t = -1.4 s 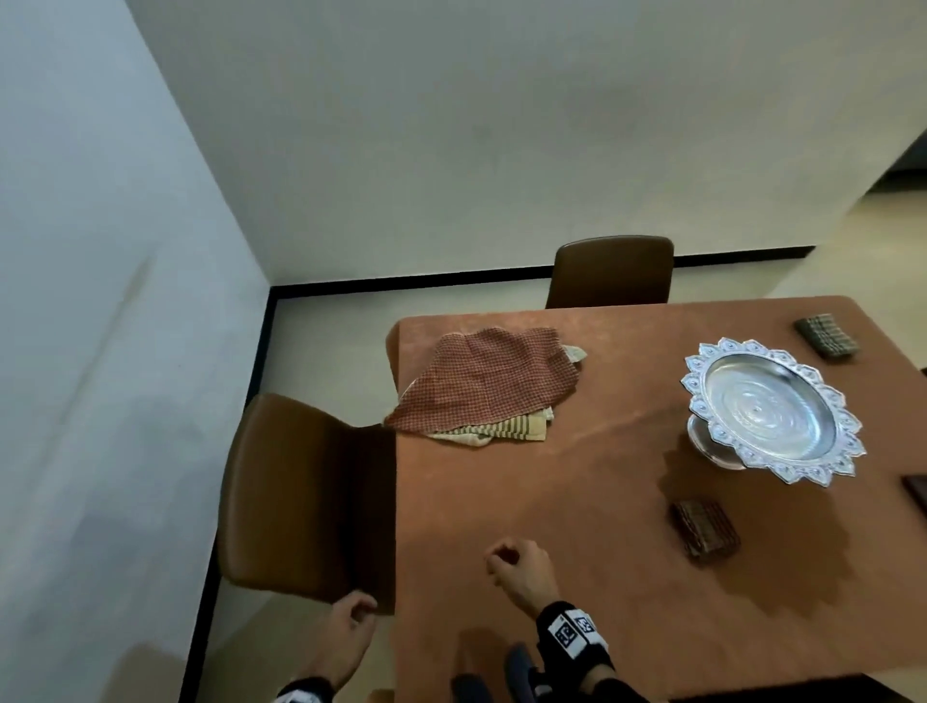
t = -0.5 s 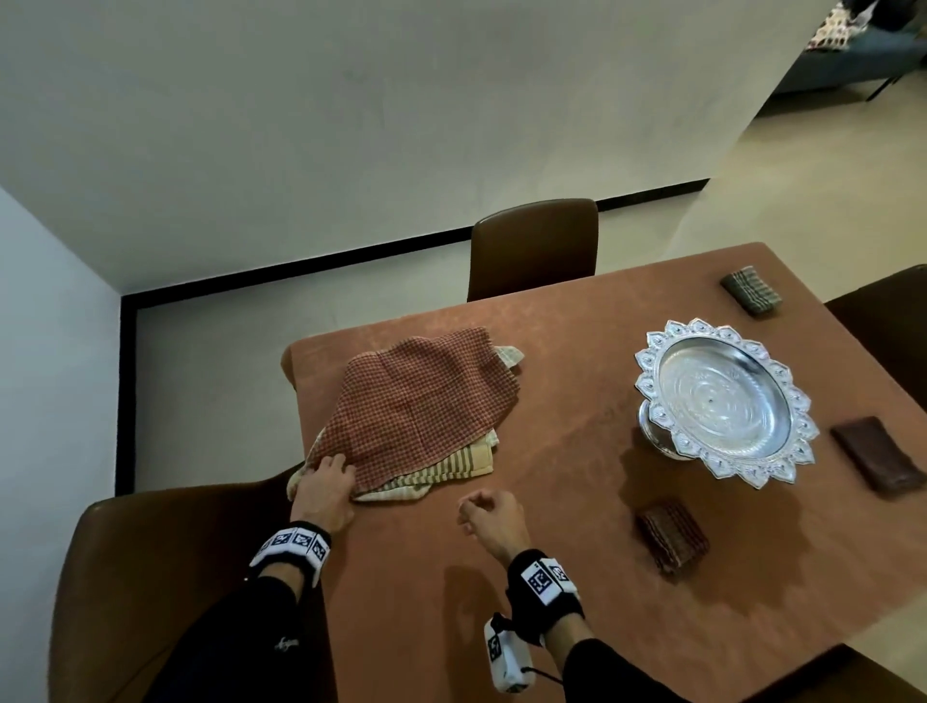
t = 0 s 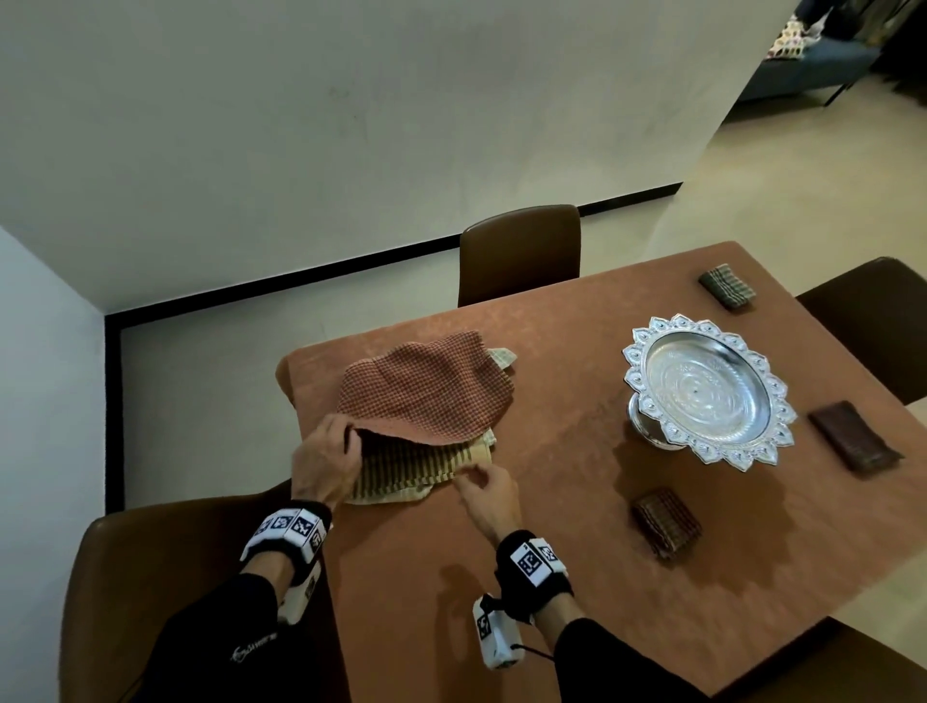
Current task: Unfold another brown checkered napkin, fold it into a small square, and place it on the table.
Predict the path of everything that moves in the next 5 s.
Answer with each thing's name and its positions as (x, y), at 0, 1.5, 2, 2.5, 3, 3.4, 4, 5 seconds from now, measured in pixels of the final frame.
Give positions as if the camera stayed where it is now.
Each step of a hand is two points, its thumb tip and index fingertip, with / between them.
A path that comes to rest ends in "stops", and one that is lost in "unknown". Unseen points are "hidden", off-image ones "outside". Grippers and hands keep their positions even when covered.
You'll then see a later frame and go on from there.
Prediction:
reddish-brown checkered napkin: (423, 391) outside (507, 616) (499, 609) (501, 612) (504, 623) stops
left hand: (355, 431)/(353, 436) outside (343, 615)/(322, 594) outside outside outside outside (354, 614)/(354, 608)
right hand: (456, 480)/(452, 476) (761, 605)/(739, 603) (601, 497)/(602, 492) (642, 616)/(658, 624) unknown

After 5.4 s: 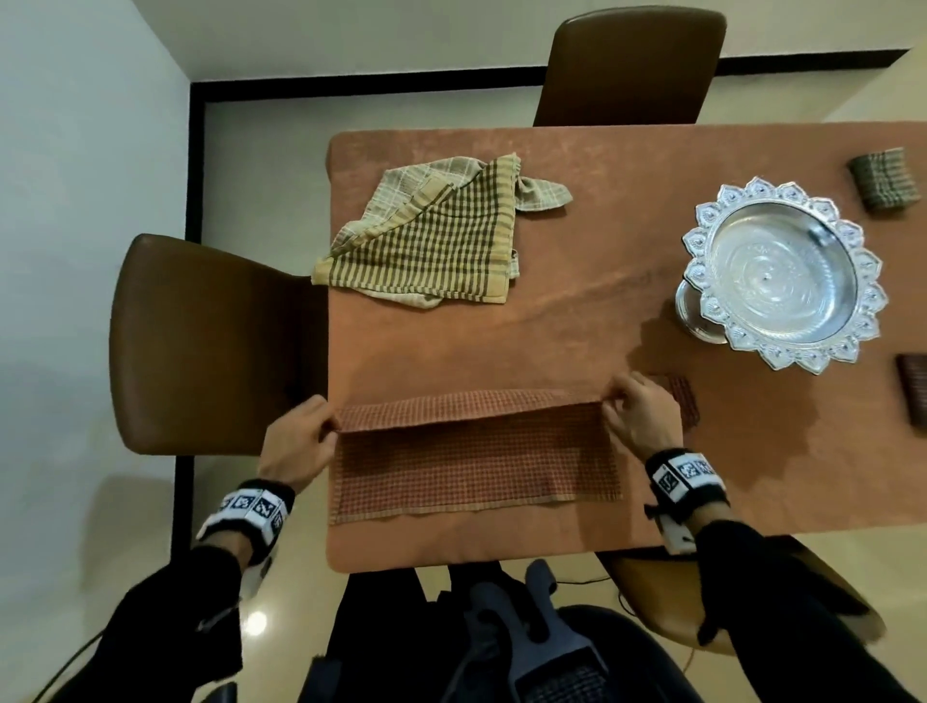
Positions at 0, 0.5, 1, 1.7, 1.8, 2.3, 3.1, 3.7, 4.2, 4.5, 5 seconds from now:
reddish-brown checkered napkin: (472, 446) (471, 470) (470, 472) (470, 469) (470, 469) (471, 462) (521, 464) (543, 464) stops
left hand: (334, 435)/(335, 432) (334, 526)/(337, 522) (334, 530)/(335, 530) (406, 474)/(380, 429) (399, 477)/(372, 430) (353, 457)/(349, 443) (421, 432)/(430, 448) (488, 432)/(491, 427) (485, 439)/(492, 428) (490, 442)/(488, 417) (520, 490)/(503, 434)
right hand: (611, 408)/(615, 404) (612, 488)/(612, 488) (610, 487)/(614, 486) (548, 449)/(581, 415) (551, 452)/(582, 416) (463, 473)/(462, 467) (421, 493)/(411, 488) (599, 470)/(589, 472) (611, 470)/(605, 473) (602, 461)/(627, 444) (556, 456)/(585, 418)

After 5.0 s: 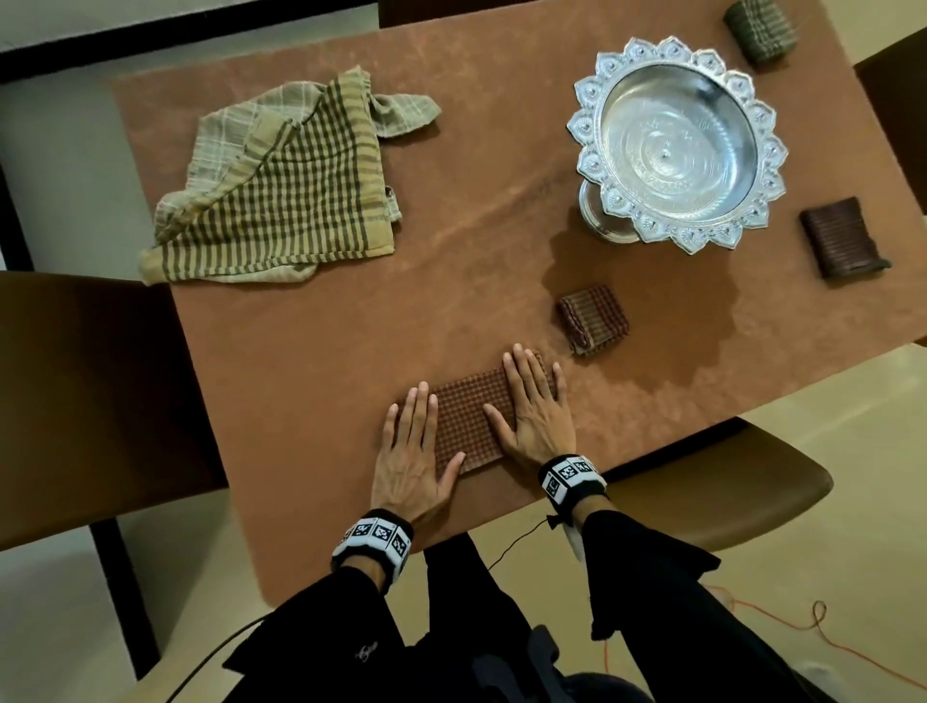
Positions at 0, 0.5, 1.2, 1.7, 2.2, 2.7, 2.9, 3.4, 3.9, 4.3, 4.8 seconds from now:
reddish-brown checkered napkin: (471, 416) (471, 416) (488, 417) (463, 434) (478, 432) (490, 430) (491, 423) (477, 423) (477, 442) (488, 438) (609, 537)
left hand: (460, 453)/(427, 398) (412, 414)/(379, 395) (411, 406)/(413, 391) (381, 410)/(401, 403) (454, 397)/(469, 384) (458, 396)/(461, 379) (474, 415)/(471, 377) (477, 450)/(464, 391) (450, 425)/(423, 417) (478, 429)/(470, 433) (617, 500)/(611, 501)
right hand: (490, 405)/(511, 356) (496, 420)/(496, 395) (419, 497)/(430, 476) (418, 504)/(414, 499) (517, 458)/(510, 462) (530, 450)/(532, 439) (503, 435)/(524, 399) (468, 442)/(487, 390) (507, 459)/(519, 444) (509, 452)/(518, 439) (631, 536)/(600, 492)

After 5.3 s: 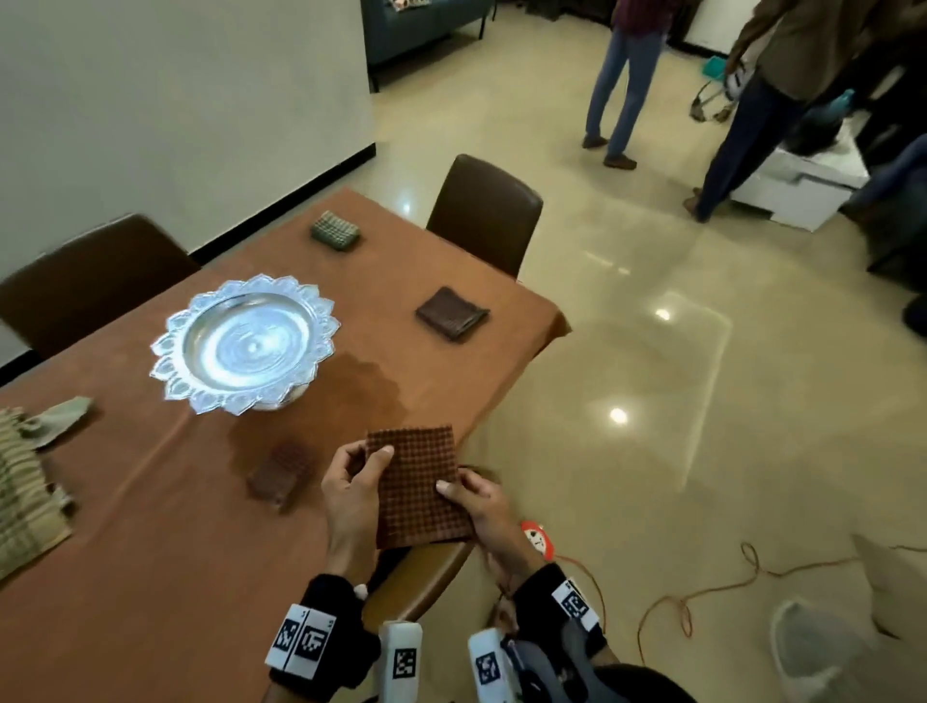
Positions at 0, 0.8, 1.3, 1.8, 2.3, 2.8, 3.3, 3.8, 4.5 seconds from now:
reddish-brown checkered napkin: (417, 486) (612, 227) (598, 125) (543, 76) (451, 57) (372, 68) (302, 75) (198, 127) (178, 312)
left hand: (388, 450)/(389, 449) (598, 199)/(603, 212) (584, 104)/(586, 115) (526, 61)/(524, 73) (440, 52)/(437, 56) (371, 68)/(365, 79) (300, 75)/(296, 84) (191, 122)/(192, 138) (208, 300)/(212, 313)
right hand: (441, 483)/(432, 476) (626, 217)/(615, 218) (607, 119)/(597, 123) (545, 65)/(539, 73) (456, 48)/(448, 64) (366, 57)/(366, 70) (287, 64)/(293, 76) (176, 118)/(178, 130) (148, 314)/(148, 319)

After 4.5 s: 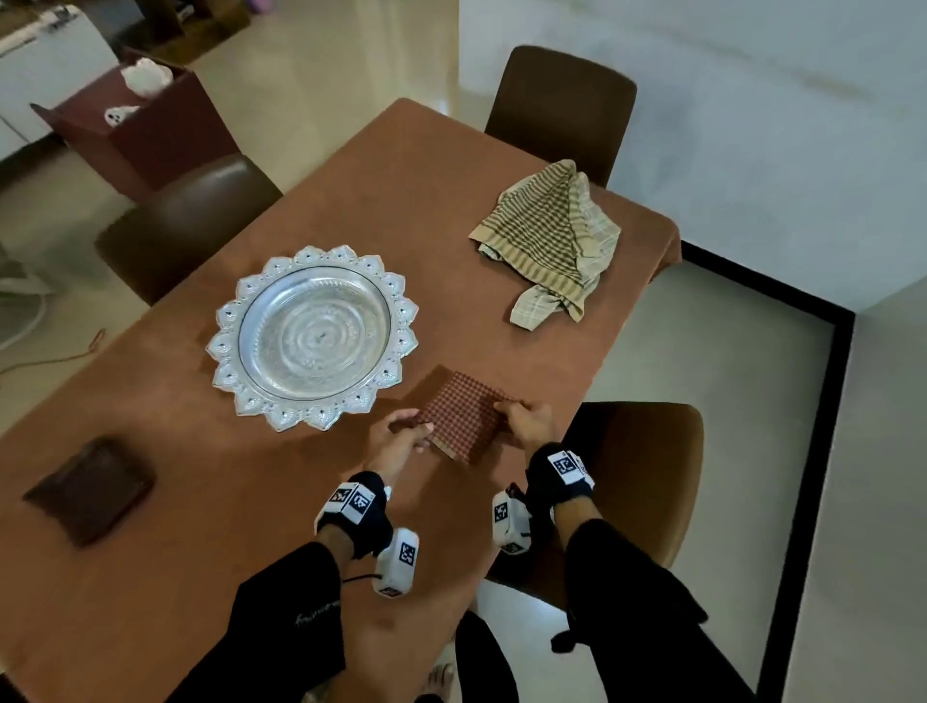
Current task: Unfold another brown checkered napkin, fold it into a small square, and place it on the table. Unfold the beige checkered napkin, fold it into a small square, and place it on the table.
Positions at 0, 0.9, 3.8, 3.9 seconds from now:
reddish-brown checkered napkin: (462, 415) (456, 372) hidden hidden
left hand: (428, 434)/(421, 420) (423, 390)/(419, 385) unknown
right hand: (495, 406)/(498, 407) (491, 360)/(498, 361) unknown

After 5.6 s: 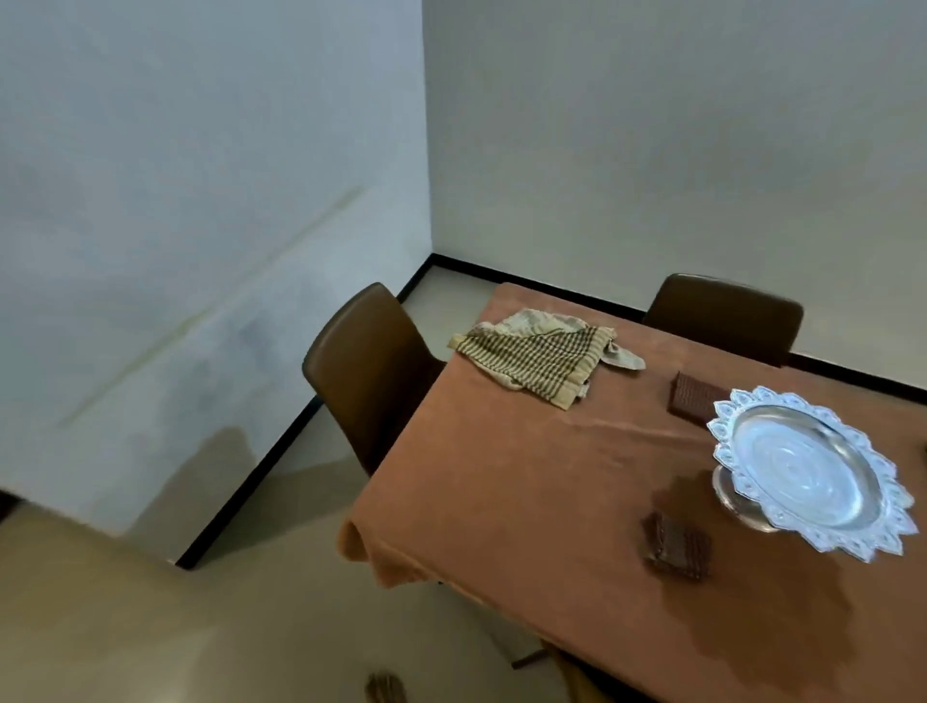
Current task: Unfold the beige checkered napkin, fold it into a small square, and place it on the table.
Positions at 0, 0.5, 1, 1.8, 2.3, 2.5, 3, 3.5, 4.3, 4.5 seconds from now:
beige checkered napkin: (533, 322) (533, 322) (535, 324) (588, 300) (607, 247) (588, 275) (594, 258) (566, 335) (552, 377) (535, 383)
yellow and dark striped napkin: (539, 358) (539, 358) (539, 358) (532, 279) (528, 164) (511, 203) (511, 203) (511, 203) hidden hidden

